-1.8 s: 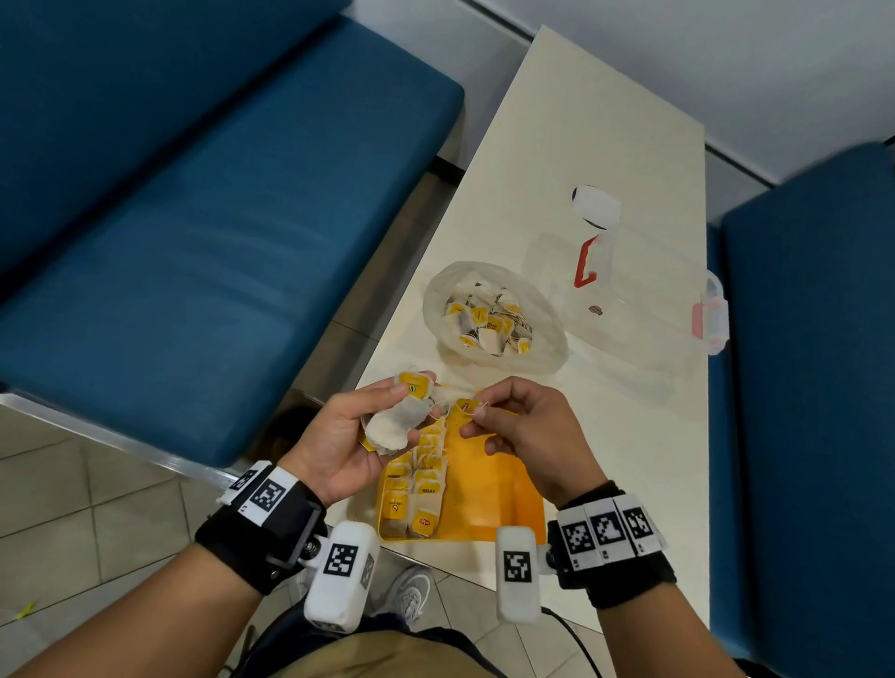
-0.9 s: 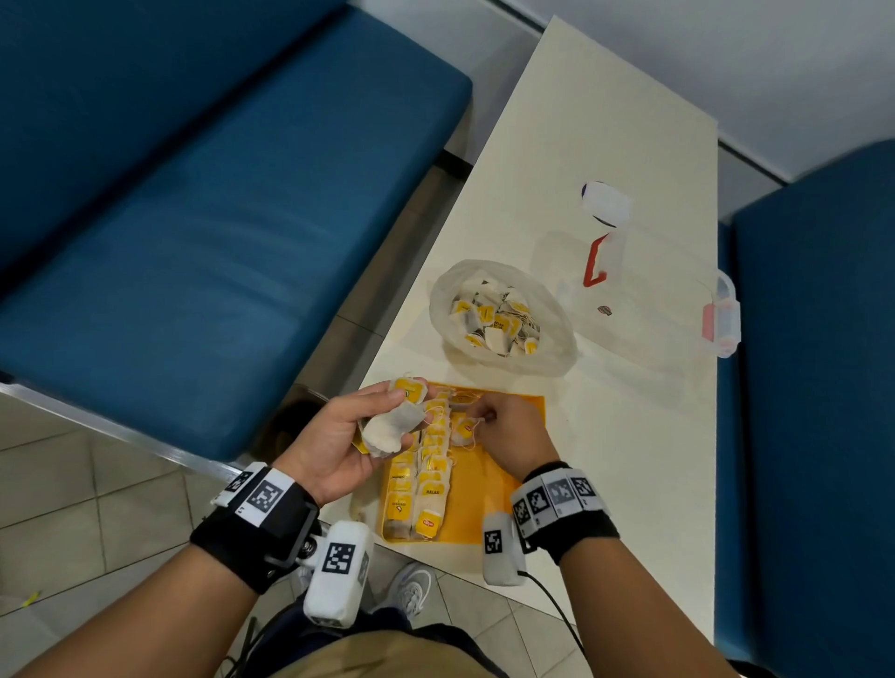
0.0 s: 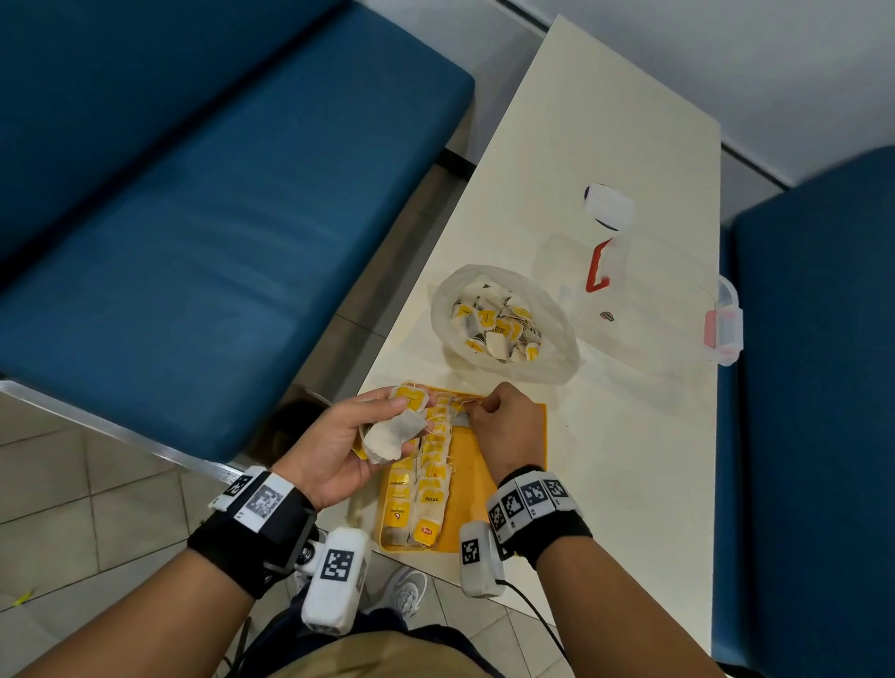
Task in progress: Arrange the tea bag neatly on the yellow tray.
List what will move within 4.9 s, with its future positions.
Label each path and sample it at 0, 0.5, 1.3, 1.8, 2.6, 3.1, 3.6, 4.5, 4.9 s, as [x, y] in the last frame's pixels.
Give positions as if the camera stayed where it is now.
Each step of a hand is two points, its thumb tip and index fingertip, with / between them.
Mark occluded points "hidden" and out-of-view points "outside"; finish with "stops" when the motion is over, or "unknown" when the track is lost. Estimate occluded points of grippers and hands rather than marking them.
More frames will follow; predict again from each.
bunch of tea bags: [393, 429] [408, 430] [409, 434] [399, 432] [401, 435] [406, 435] [406, 438] [390, 449] [390, 444]
yellow-tagged tea bag: [410, 397] [433, 396] [479, 369] [473, 439] [460, 424] [463, 434] [463, 434] [463, 434] hidden
yellow-tagged tea bag: hidden hidden hidden hidden hidden [430, 418] [471, 414] [463, 451] [463, 436]
left hand: [406, 398]/[429, 396] [426, 398]/[451, 396] [426, 400]/[451, 393] [415, 399]/[437, 389] [417, 399]/[436, 390] [431, 386]/[447, 389] [426, 396]/[444, 402] [410, 413]/[428, 413] [409, 407]/[427, 409]
right hand: [477, 404]/[483, 413] [464, 388]/[469, 384] [490, 376]/[493, 372] [488, 431]/[483, 429] [465, 420]/[473, 419] [433, 454]/[437, 418] [487, 410]/[490, 409] [474, 446]/[479, 442] [467, 424]/[473, 420]

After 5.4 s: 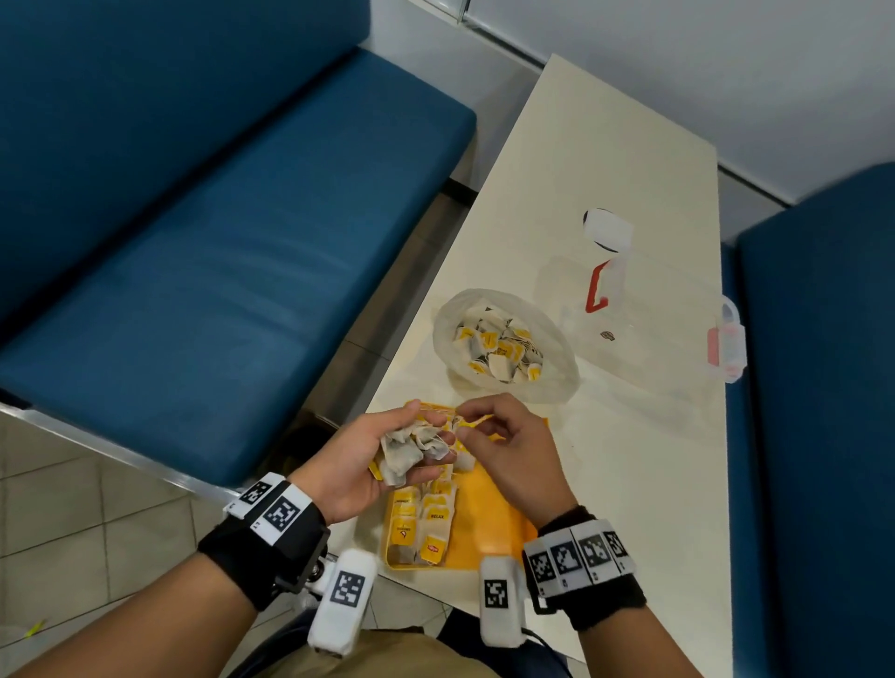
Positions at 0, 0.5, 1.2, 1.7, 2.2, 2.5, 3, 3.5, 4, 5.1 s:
bunch of tea bags: [410, 452] [414, 454] [405, 456] [399, 446] [390, 448] [392, 450] [392, 451] [394, 449] [410, 463] [397, 449]
yellow-tagged tea bag: hidden [440, 444] [448, 433] [453, 415] [484, 446] [474, 469] [463, 463] stops
yellow-tagged tea bag: hidden hidden hidden hidden hidden hidden hidden hidden [428, 437] [470, 423]
left hand: [422, 403]/[449, 423] [426, 407]/[456, 419] [437, 433]/[444, 415] [429, 420]/[433, 406] [412, 419]/[419, 407] [414, 421]/[421, 411] [412, 419]/[422, 415] [401, 397]/[433, 414] [421, 396]/[458, 420] [413, 404]/[430, 418]
right hand: [459, 429]/[461, 414] [451, 429]/[445, 418] [455, 430]/[464, 406] [460, 414]/[462, 408] [497, 435]/[498, 436] [488, 468]/[482, 460] [472, 459]/[476, 454] [465, 434]/[475, 433] [444, 428]/[431, 416] [488, 427]/[491, 423]

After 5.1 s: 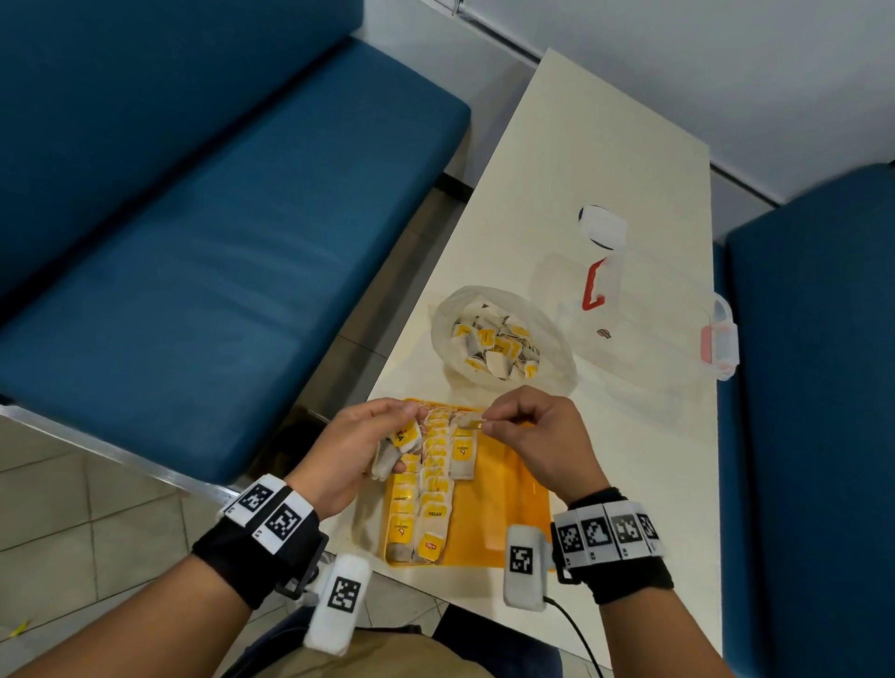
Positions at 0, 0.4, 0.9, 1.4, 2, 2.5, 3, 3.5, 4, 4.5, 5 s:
bunch of tea bags: [396, 447] [396, 446] [397, 448] [396, 446] [404, 456] [399, 468] [390, 469] [390, 473] [391, 467] [405, 465] [395, 480]
yellow-tagged tea bag: [468, 421] [479, 455] [465, 473] [457, 465] [460, 466] [462, 468] [462, 468] hidden hidden hidden hidden
yellow-tagged tea bag: hidden hidden hidden [407, 431] [428, 432] [439, 426] [484, 462] [464, 486] stops
left hand: [412, 402]/[428, 416] [415, 402]/[430, 414] [414, 404]/[429, 418] [406, 396]/[431, 415] [430, 405]/[447, 414] [436, 433]/[439, 435] [423, 430]/[431, 428] [425, 431]/[431, 431] [418, 417]/[431, 430] [410, 394]/[442, 416] [437, 438]/[440, 446]
right hand: [487, 425]/[490, 420] [489, 442]/[491, 442] [470, 472]/[474, 467] [464, 461]/[471, 457] [429, 435]/[437, 432] [447, 425]/[452, 422] [493, 456]/[496, 455] [473, 482]/[476, 478] [469, 472]/[472, 469] [432, 424]/[441, 456] [443, 425]/[448, 429]

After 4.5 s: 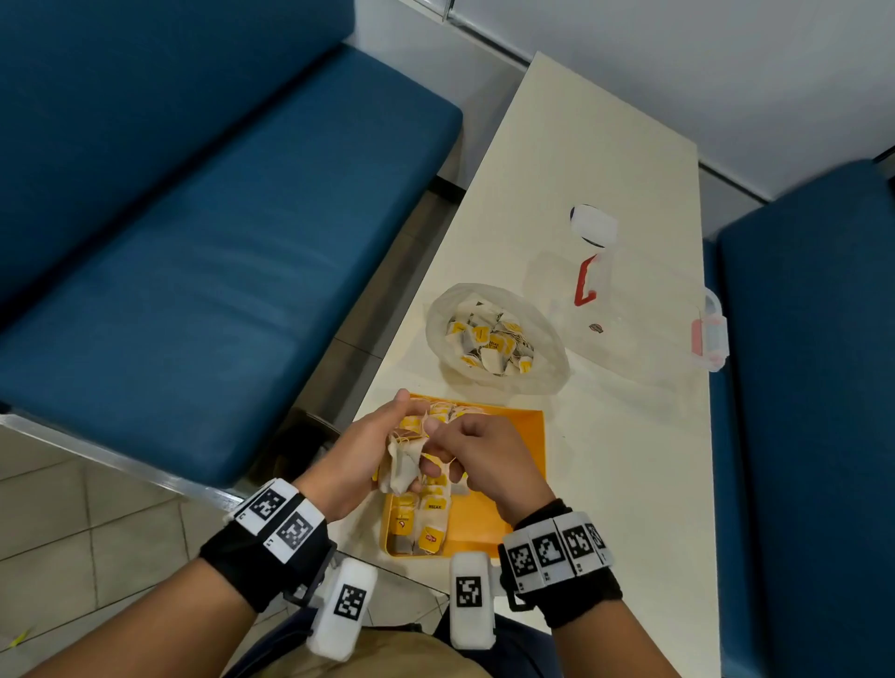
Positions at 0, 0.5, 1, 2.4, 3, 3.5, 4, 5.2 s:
bunch of tea bags: [403, 459] [393, 473] [383, 473] [384, 459] hidden hidden hidden hidden
yellow-tagged tea bag: [414, 429] [426, 422] [456, 427] [455, 485] stops
yellow-tagged tea bag: hidden hidden hidden hidden [426, 428] [435, 422] [479, 496] [457, 496]
left hand: [406, 389]/[439, 411] [434, 431]/[437, 440] [420, 427]/[427, 421] [399, 396]/[423, 425] [433, 427]/[438, 440] [427, 436]/[428, 426] [411, 474]/[395, 429] [404, 485]/[396, 434]
right hand: [428, 418]/[437, 449] [440, 419]/[444, 422] [469, 420]/[473, 419] [448, 454]/[456, 444] [434, 430]/[439, 430] [459, 430]/[461, 424] [489, 483]/[491, 482] [458, 499]/[466, 488]

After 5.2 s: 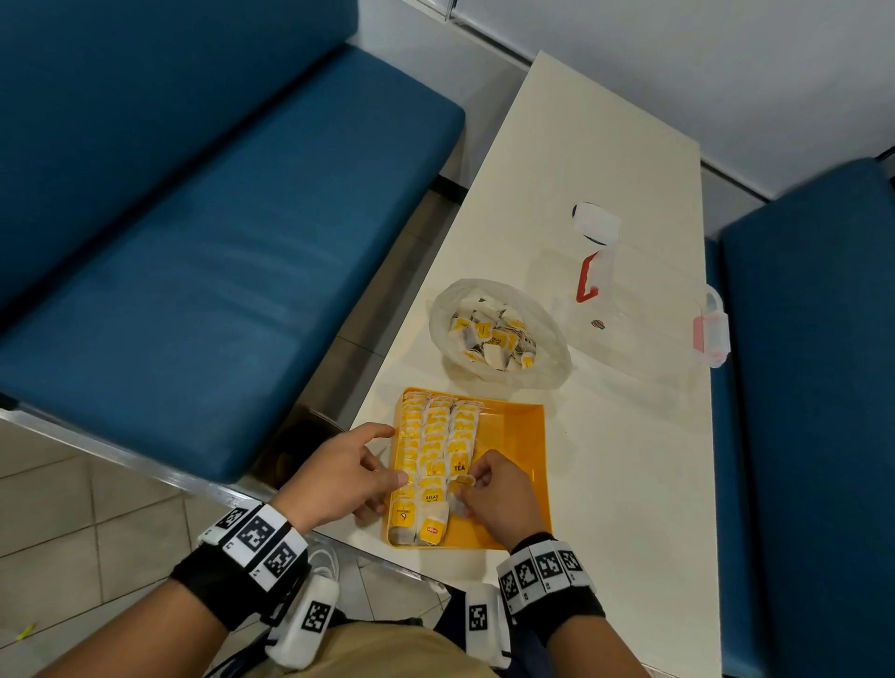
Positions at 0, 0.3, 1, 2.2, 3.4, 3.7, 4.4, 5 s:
yellow-tagged tea bag: hidden hidden [418, 448] [472, 506] [463, 509] stops
left hand: [408, 478]/[400, 428] [389, 403]/[398, 414] [408, 378]/[450, 394] [416, 454]/[412, 413] [497, 348]/[487, 323] [479, 361]/[476, 335] [476, 342]/[471, 338] [501, 312]/[523, 286]
right hand: [460, 493]/[468, 481] [469, 468]/[478, 459] [424, 450]/[414, 423] [479, 503]/[486, 498] [529, 354]/[538, 347] [519, 353]/[525, 342] [539, 347]/[543, 337] [550, 345]/[558, 338]

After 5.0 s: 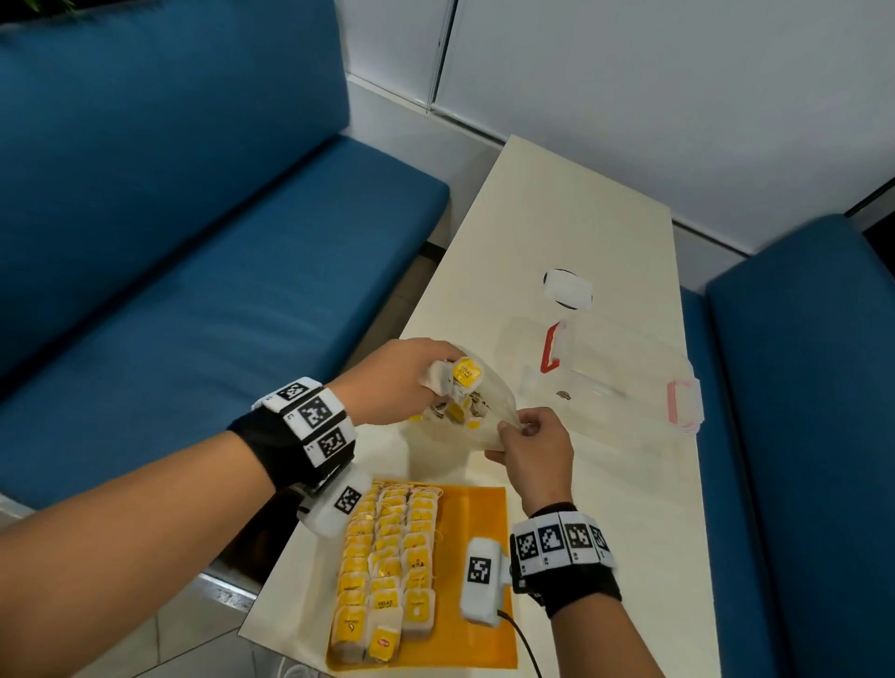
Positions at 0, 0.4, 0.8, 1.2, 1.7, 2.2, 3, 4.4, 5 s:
bunch of tea bags: [456, 384] [407, 448] [384, 501] [378, 517] [371, 520] [365, 518] [344, 514] [354, 528] [354, 522]
yellow-tagged tea bag: hidden hidden hidden hidden hidden [380, 497] [432, 575] [415, 616] [412, 623]
left hand: [446, 394]/[469, 367] [426, 460]/[441, 424] [399, 505]/[417, 472] [368, 449]/[409, 478] [391, 466]/[406, 490] [381, 465]/[396, 483] [357, 465]/[377, 483] [367, 484]/[395, 506] [363, 476]/[391, 505]
right hand: [506, 423]/[513, 416] [485, 451]/[513, 416] [393, 537]/[401, 461] [389, 536]/[384, 479] [380, 524]/[366, 476] [400, 501]/[401, 498] [448, 563]/[454, 562] [413, 632]/[429, 596] [419, 584]/[439, 560]

